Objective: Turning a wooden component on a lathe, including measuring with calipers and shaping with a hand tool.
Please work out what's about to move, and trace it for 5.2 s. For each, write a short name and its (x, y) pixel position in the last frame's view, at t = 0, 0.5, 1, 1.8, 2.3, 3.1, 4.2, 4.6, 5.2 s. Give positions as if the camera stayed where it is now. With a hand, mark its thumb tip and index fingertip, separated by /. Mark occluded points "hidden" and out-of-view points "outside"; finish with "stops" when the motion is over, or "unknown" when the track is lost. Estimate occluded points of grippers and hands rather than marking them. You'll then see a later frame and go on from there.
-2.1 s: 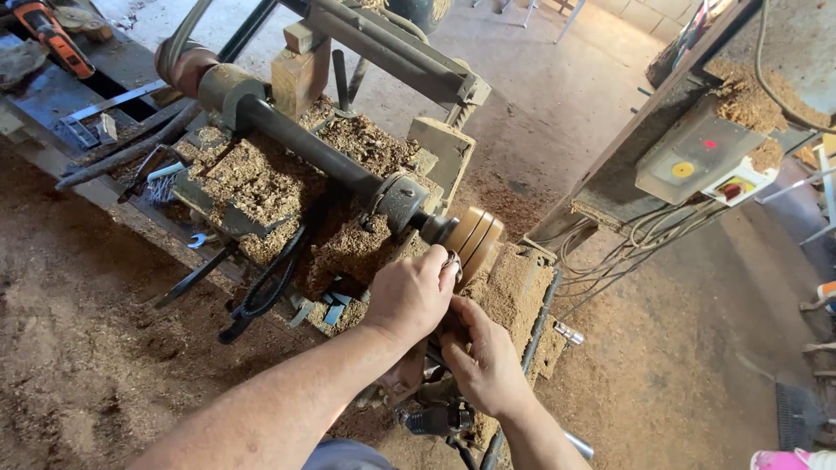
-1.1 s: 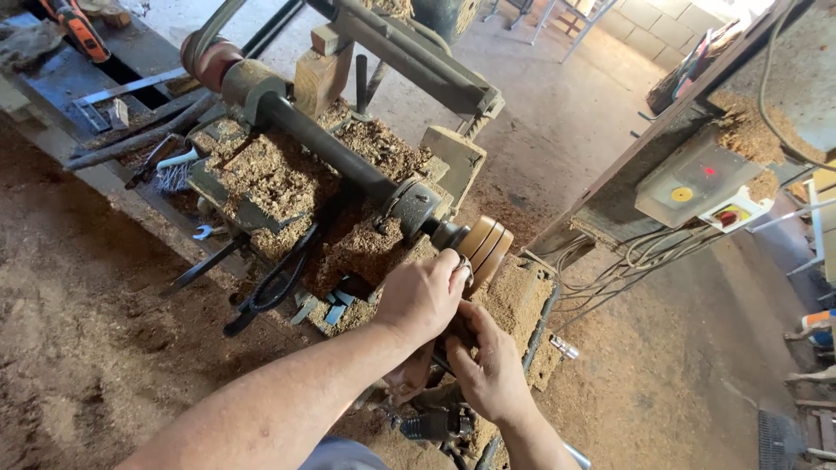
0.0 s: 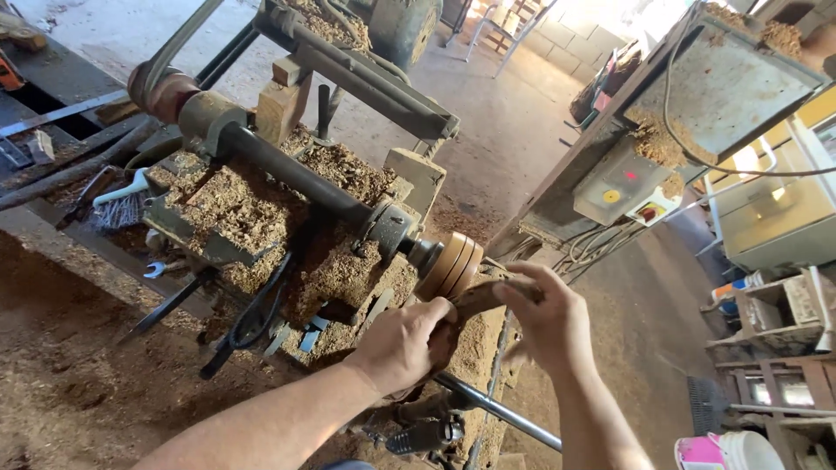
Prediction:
brown folded cloth strip: (470, 303) (458, 270) (455, 262) (454, 267) (461, 264) (461, 265) (452, 259) (456, 261) (456, 266)
left hand: (444, 320)/(447, 320) (433, 313)/(454, 264) (438, 309)/(449, 266) (436, 324)/(450, 271) (426, 314)/(449, 266) (433, 313)/(451, 271) (439, 313)/(442, 264) (442, 312)/(445, 267) (443, 319)/(448, 272)
right hand: (499, 293)/(505, 275) (465, 237)/(474, 247) (469, 215)/(471, 223) (455, 209)/(461, 220) (470, 216)/(474, 224) (472, 212)/(473, 224) (458, 210)/(462, 220) (460, 211)/(466, 220) (465, 210)/(471, 222)

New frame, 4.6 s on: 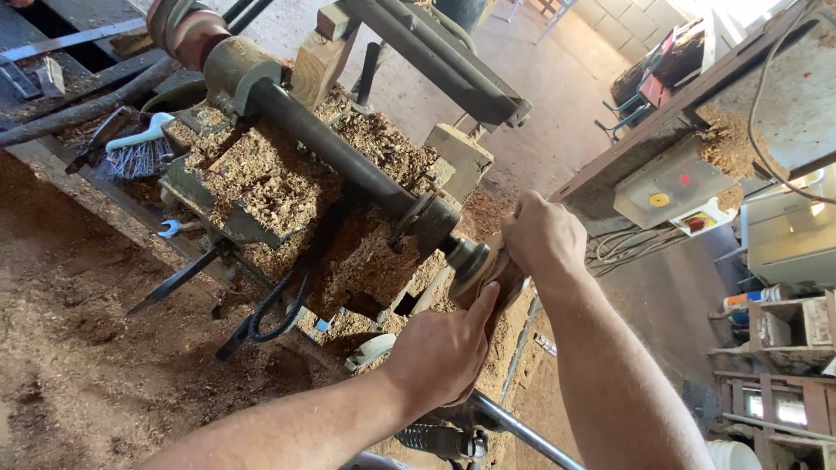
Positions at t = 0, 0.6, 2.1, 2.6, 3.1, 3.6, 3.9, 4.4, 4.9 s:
brown folded cloth strip: (506, 278) (504, 283) (508, 343) (514, 343) (518, 344) (519, 334) (507, 327) stops
left hand: (487, 339)/(494, 286) (486, 345)/(496, 291) (507, 372)/(506, 382) (516, 375)/(513, 381) (520, 377)/(518, 378) (516, 367)/(520, 367) (498, 351)/(510, 342) (498, 346)/(507, 339) (496, 344)/(515, 335)
right hand: (515, 218)/(519, 230) (520, 218)/(524, 232) (507, 346)/(494, 340) (508, 343)/(498, 358) (514, 344)/(506, 361) (515, 345)/(512, 339) (513, 346)/(509, 332) (505, 342)/(501, 323) (512, 341)/(510, 325)

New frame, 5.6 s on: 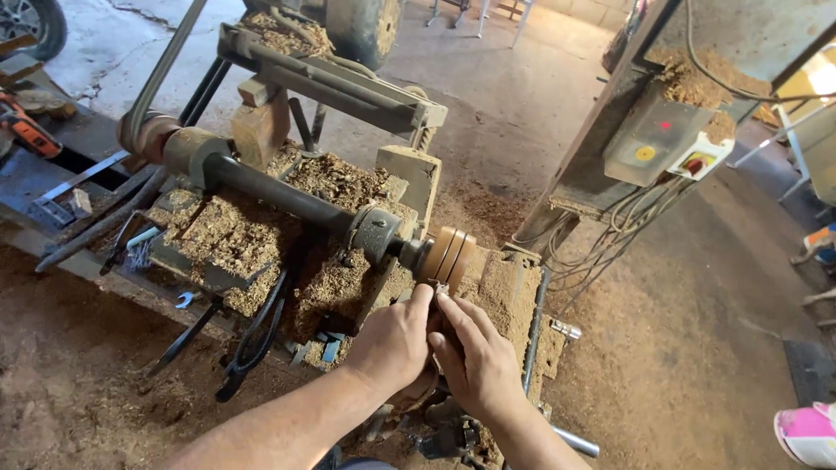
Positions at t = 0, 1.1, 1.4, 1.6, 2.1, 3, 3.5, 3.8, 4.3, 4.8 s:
brown folded cloth strip: (436, 298) (448, 304) (449, 305) (446, 302) (432, 304) (407, 291) (404, 291) (401, 290) (411, 292) (416, 296)
left hand: (425, 312)/(429, 304) (436, 310)/(438, 311) (437, 311)/(437, 315) (437, 306)/(437, 309) (419, 298)/(421, 308) (392, 291)/(405, 302) (394, 286)/(405, 305) (387, 278)/(398, 311) (392, 292)/(401, 313) (398, 286)/(404, 312)
right hand: (436, 338)/(442, 296) (452, 337)/(449, 308) (451, 336)/(449, 309) (448, 337)/(447, 307) (432, 357)/(427, 316) (401, 368)/(400, 309) (394, 370)/(397, 307) (398, 372)/(400, 307) (409, 368)/(406, 311) (414, 367)/(411, 313)

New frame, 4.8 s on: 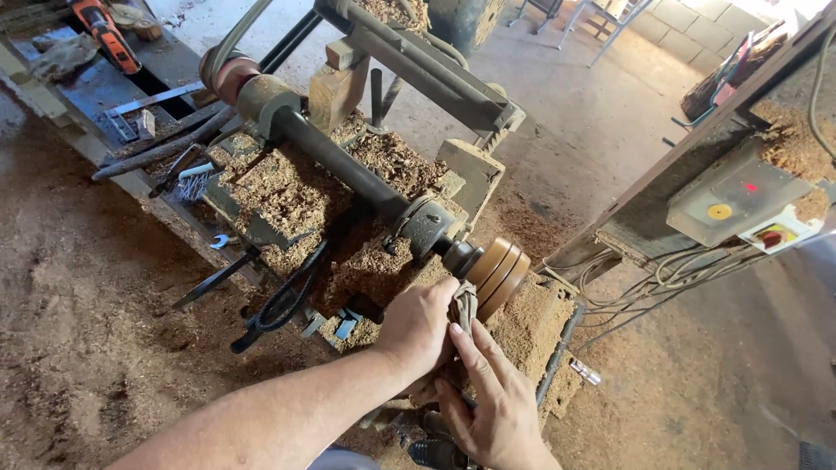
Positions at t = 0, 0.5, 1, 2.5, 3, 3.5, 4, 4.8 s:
brown folded cloth strip: (462, 308) (467, 310) (487, 328) (467, 314) (456, 309) (454, 305) (473, 318) (499, 324)
left hand: (444, 292)/(445, 321) (455, 296)/(454, 321) (461, 319)/(460, 332) (450, 283)/(446, 334) (439, 287)/(444, 317) (440, 285)/(443, 320) (457, 302)/(450, 332) (481, 337)/(473, 339)
right hand: (443, 382)/(456, 326) (450, 382)/(464, 329) (476, 375)/(484, 342) (440, 394)/(461, 328) (425, 392)/(452, 324) (424, 389)/(448, 321) (448, 374)/(468, 336) (510, 334)/(497, 336)

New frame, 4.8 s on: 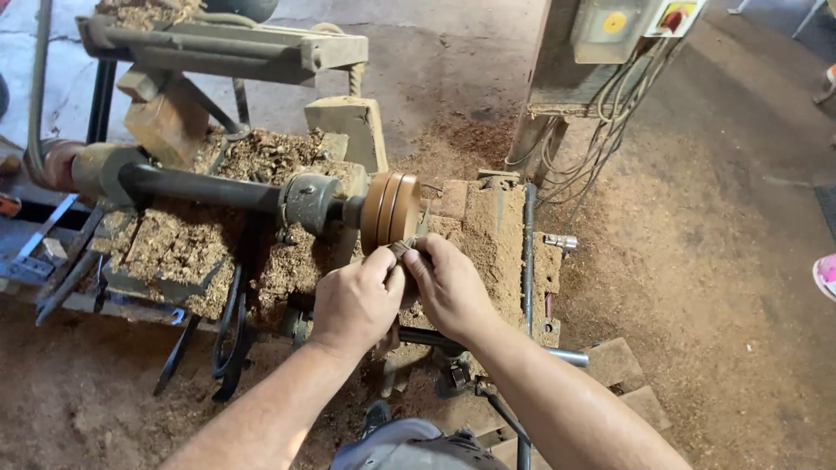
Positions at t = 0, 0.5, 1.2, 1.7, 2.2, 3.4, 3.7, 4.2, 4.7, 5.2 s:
brown folded cloth strip: (402, 249) (409, 249) (408, 251) (406, 251) (394, 247) (370, 269) (366, 258) (369, 252) (374, 253) (377, 256)
left hand: (394, 269)/(389, 275) (405, 267)/(398, 276) (410, 270)/(401, 280) (404, 269)/(404, 277) (380, 275)/(377, 269) (367, 288)/(357, 271) (346, 279)/(347, 268) (348, 276)/(345, 271) (360, 282)/(355, 271) (365, 284)/(362, 271)
right hand: (410, 253)/(408, 260) (408, 255)/(404, 253) (418, 248)/(411, 251) (412, 255)/(404, 253) (429, 244)/(442, 218) (380, 254)/(403, 263) (378, 272)/(395, 251) (388, 254)/(408, 249) (385, 254)/(407, 259) (389, 253)/(410, 257)

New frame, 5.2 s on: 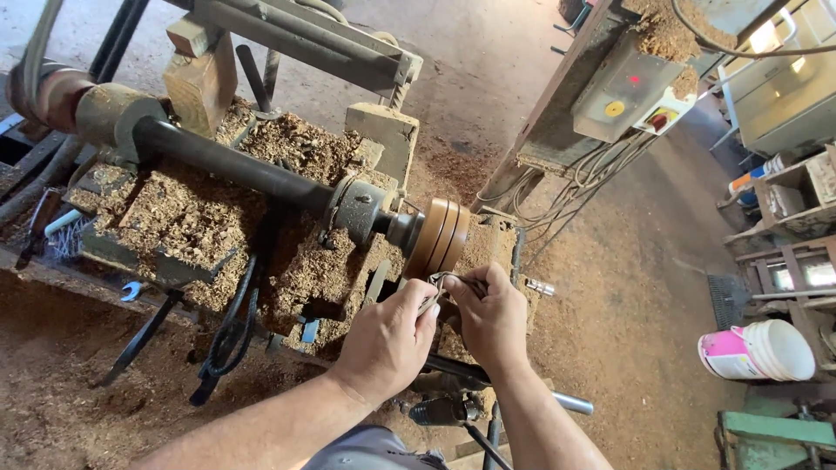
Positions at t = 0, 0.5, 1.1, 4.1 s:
brown folded cloth strip: (441, 283) (440, 284) (419, 263) hidden
left hand: (432, 310)/(434, 297) (430, 313)/(435, 286) (401, 313)/(410, 260) unknown
right hand: (446, 282)/(465, 289) (444, 277)/(463, 286) (427, 251)/(453, 267) unknown

